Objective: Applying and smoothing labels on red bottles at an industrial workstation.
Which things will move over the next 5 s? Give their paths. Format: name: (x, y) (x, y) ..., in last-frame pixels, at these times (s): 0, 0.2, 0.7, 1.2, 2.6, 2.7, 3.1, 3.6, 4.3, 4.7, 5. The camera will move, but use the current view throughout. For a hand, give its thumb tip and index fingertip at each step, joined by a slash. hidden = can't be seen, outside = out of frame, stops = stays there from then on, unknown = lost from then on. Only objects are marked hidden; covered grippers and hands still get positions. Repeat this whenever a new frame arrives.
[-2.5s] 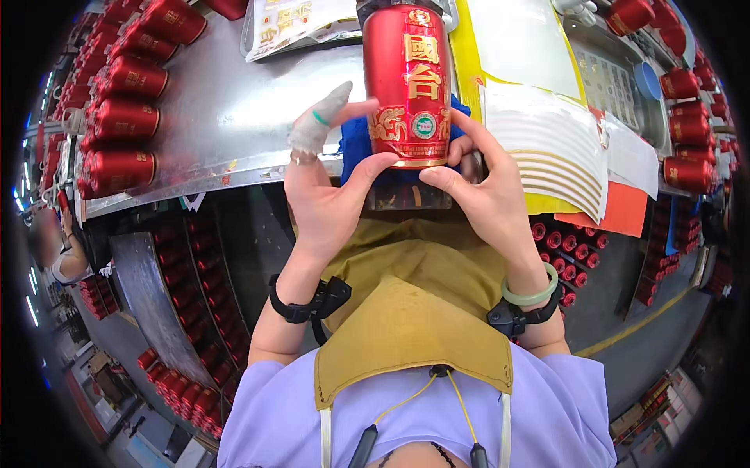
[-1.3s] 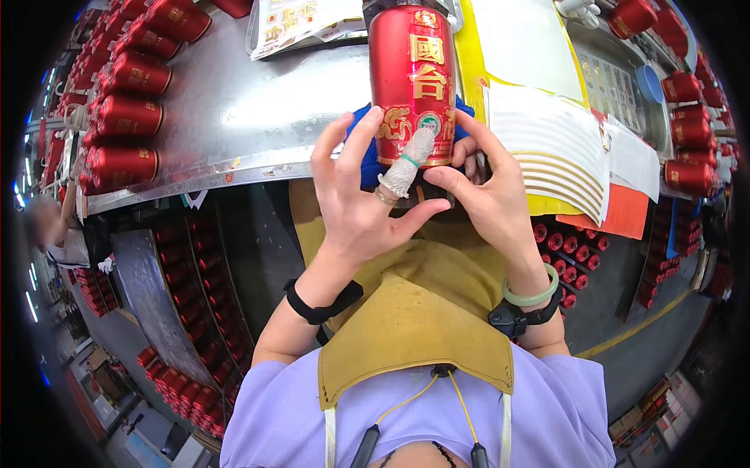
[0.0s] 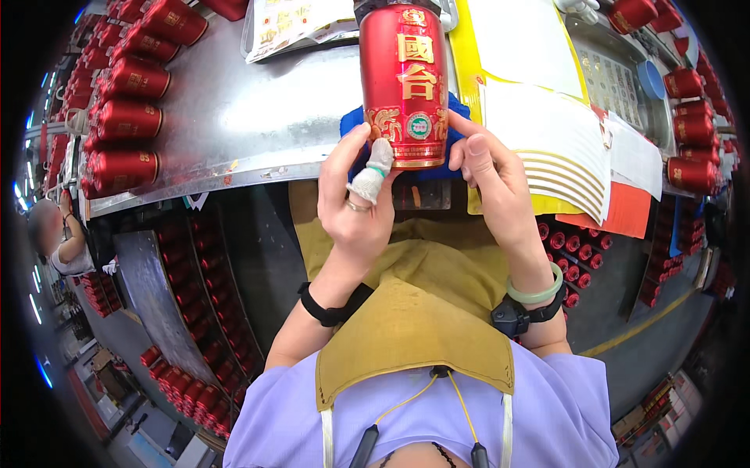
red bottle with gold labels: (403, 85) (404, 85) (405, 85) (403, 83) (391, 87) (390, 85) (378, 82) (373, 71) (370, 81) (378, 90) (401, 86)
dark green scraper card: (479, 187) (481, 190) (510, 139) hidden (650, 167) (659, 186) (696, 332) hidden hidden hidden hidden
white paper cover sheet: (634, 159) (634, 159) (634, 159) (634, 159) (630, 157) (639, 165) (697, 276) (626, 201) hidden hidden hidden
left hand: (385, 162)/(382, 137) (405, 173)/(383, 139) (414, 176)/(379, 128) (401, 155)/(344, 92) (398, 156)/(353, 85) (396, 156)/(352, 86) (381, 148)/(341, 85) (370, 133)/(335, 69) (371, 150)/(334, 88) (394, 166)/(346, 95) (417, 159)/(357, 82)
right hand: (467, 136)/(447, 117) (479, 130)/(446, 119) (513, 121)/(517, 92) (444, 144)/(418, 125) (643, 158)/(642, 153) (650, 174)/(650, 170) (708, 315)/(707, 312) (618, 209)/(617, 202) (641, 153)/(647, 162) (659, 147)/(662, 151) (651, 98)/(651, 96)

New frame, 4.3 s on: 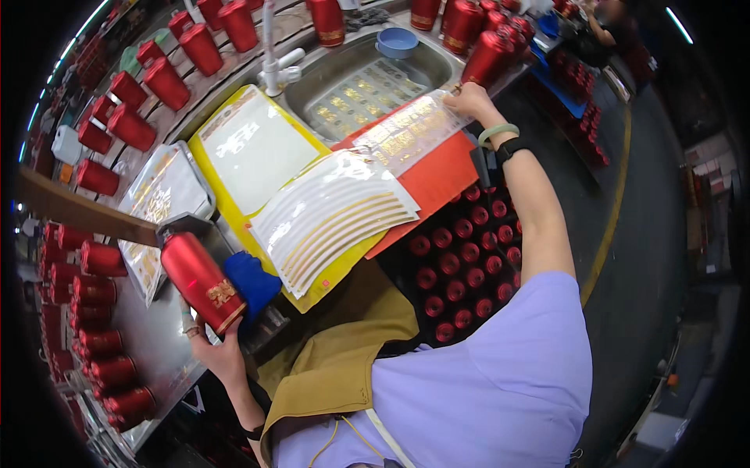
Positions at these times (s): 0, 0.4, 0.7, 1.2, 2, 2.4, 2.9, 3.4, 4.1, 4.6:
red bottle with gold labels: (202, 280) (192, 290) (180, 294) (158, 311) (166, 303) stops
dark green scraper card: hidden hidden hidden (199, 258) (204, 238) (207, 230) (210, 235) (211, 236) (214, 234) (217, 249)
gold square-seal decal label: hidden hidden hidden (181, 292) (184, 277) stops
left hand: (234, 317)/(189, 299) (246, 319)/(194, 300) (249, 307)/(191, 291) (217, 305)/(179, 283) (207, 280)/(188, 262) (179, 280)/(187, 260) (197, 282)/(186, 261) unknown
right hand: (443, 103)/(460, 100) (450, 80)/(459, 77) (348, 90)/(350, 86) (199, 262)/(195, 257) (187, 258)/(204, 233) (181, 245)/(199, 237) (186, 265)/(203, 238) (184, 261)/(204, 239) (189, 258)/(204, 236) (204, 238)/(202, 225)

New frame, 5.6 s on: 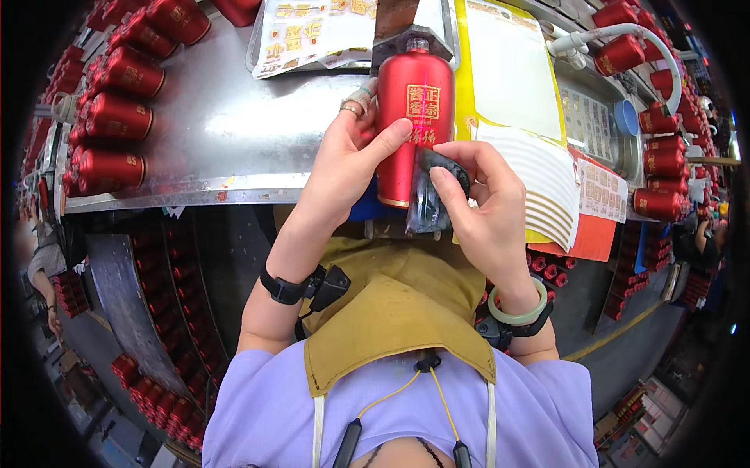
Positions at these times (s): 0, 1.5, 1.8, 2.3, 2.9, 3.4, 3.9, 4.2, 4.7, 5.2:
red bottle with gold labels: (415, 126) (416, 126) (412, 123) (412, 114) (412, 114) (407, 131) (194, 73) (154, 59) (145, 52) (145, 52)
red bottle: (238, 9) (238, 9) (238, 9) (238, 9) (238, 9) (238, 9) (238, 9) (238, 9) (238, 9) outside
dark green scraper card: (436, 190) (480, 113) (428, 79) hidden hidden hidden (571, 101) (556, 92) hidden hidden
left hand: (410, 122)/(386, 86) (402, 112)/(381, 81) (425, 137)/(384, 82) (288, 98)/(312, 84) (282, 105)/(312, 90) (372, 97)/(389, 111) (238, 65)/(206, 53) (177, 39)/(140, 55) outside outside
right hand: (435, 172)/(441, 153) (470, 101)/(467, 78) (449, 80)/(422, 46) (428, 71)/(417, 62) (403, 168)/(402, 162) (474, 103)/(454, 84) (575, 104)/(585, 85) (572, 88)/(565, 63) outside outside

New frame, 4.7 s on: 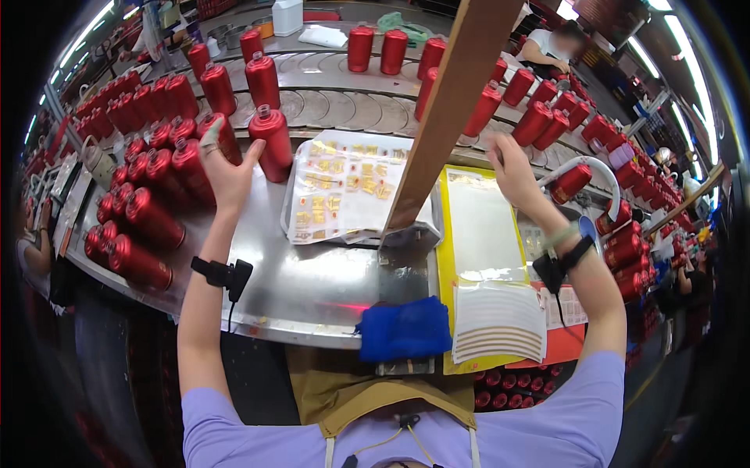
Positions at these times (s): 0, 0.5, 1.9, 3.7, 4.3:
red bottle: (271, 143) (268, 142) (294, 291) (410, 312) (412, 294)
red bottle: hidden hidden (260, 88) (267, 158) (267, 158)
left hand: (257, 143)/(216, 122) (283, 135)/(256, 116) (330, 301)/(295, 263) (391, 280)/(391, 271) (365, 248)/(347, 220)
right hand: (489, 153)/(485, 138) (472, 90)/(477, 77) (275, 91)/(274, 70) (446, 309)/(443, 277) (422, 302)/(437, 272)

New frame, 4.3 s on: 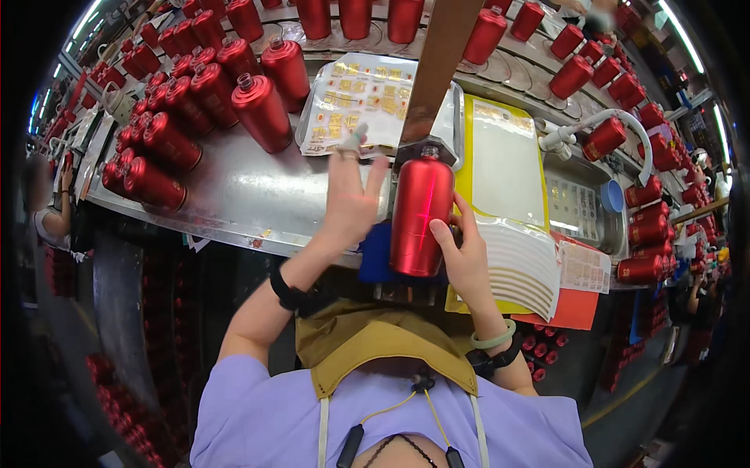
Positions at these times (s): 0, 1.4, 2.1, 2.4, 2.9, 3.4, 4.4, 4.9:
dark green scraper card: hidden (431, 270) (437, 268) (440, 269) (482, 220) (467, 172) (465, 173) (471, 205)
gold two-character decal label: hidden hidden hidden hidden (421, 191) (425, 197) (425, 207) (425, 209)
left hand: (377, 160)/(361, 131) (343, 116)/(350, 111) (348, 122)/(349, 110) (339, 117)/(341, 110) (413, 230)/(428, 217) (429, 210)/(412, 182) (430, 225)/(398, 179) (425, 206)/(398, 170)
right hand: (431, 223)/(453, 196) (417, 275)/(444, 210) (413, 271)/(447, 212) (414, 274)/(447, 213) (453, 218)/(458, 189) (428, 163)/(436, 165) (424, 166)/(437, 166) (436, 195)/(449, 172)

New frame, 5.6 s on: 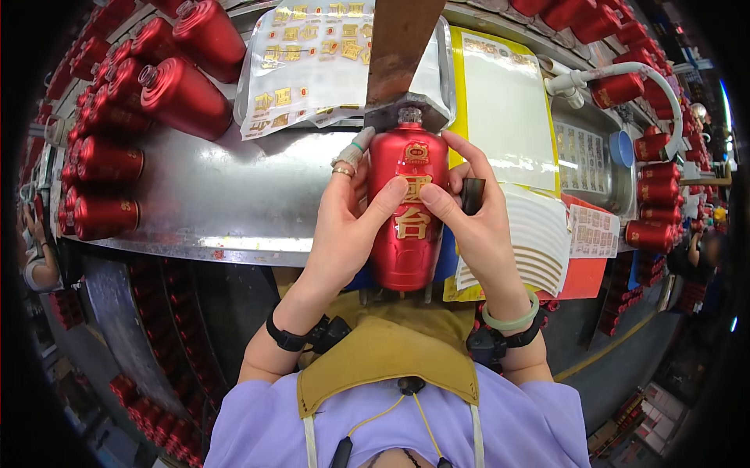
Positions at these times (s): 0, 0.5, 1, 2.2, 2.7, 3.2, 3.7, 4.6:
dark green scraper card: (472, 194) (472, 155) (450, 126) (466, 166) (464, 166) (447, 144) (404, 229) (482, 177)
gold two-character decal label: (412, 197) (414, 200) (416, 198) (414, 190) (414, 190) (413, 185) stops
right hand: (417, 192)/(442, 140) (417, 148)/(432, 140) (451, 121)/(446, 104) (410, 183)/(439, 135) (412, 182)/(437, 135) (468, 154)/(454, 134) (444, 245)/(423, 241) (486, 182)/(500, 161)

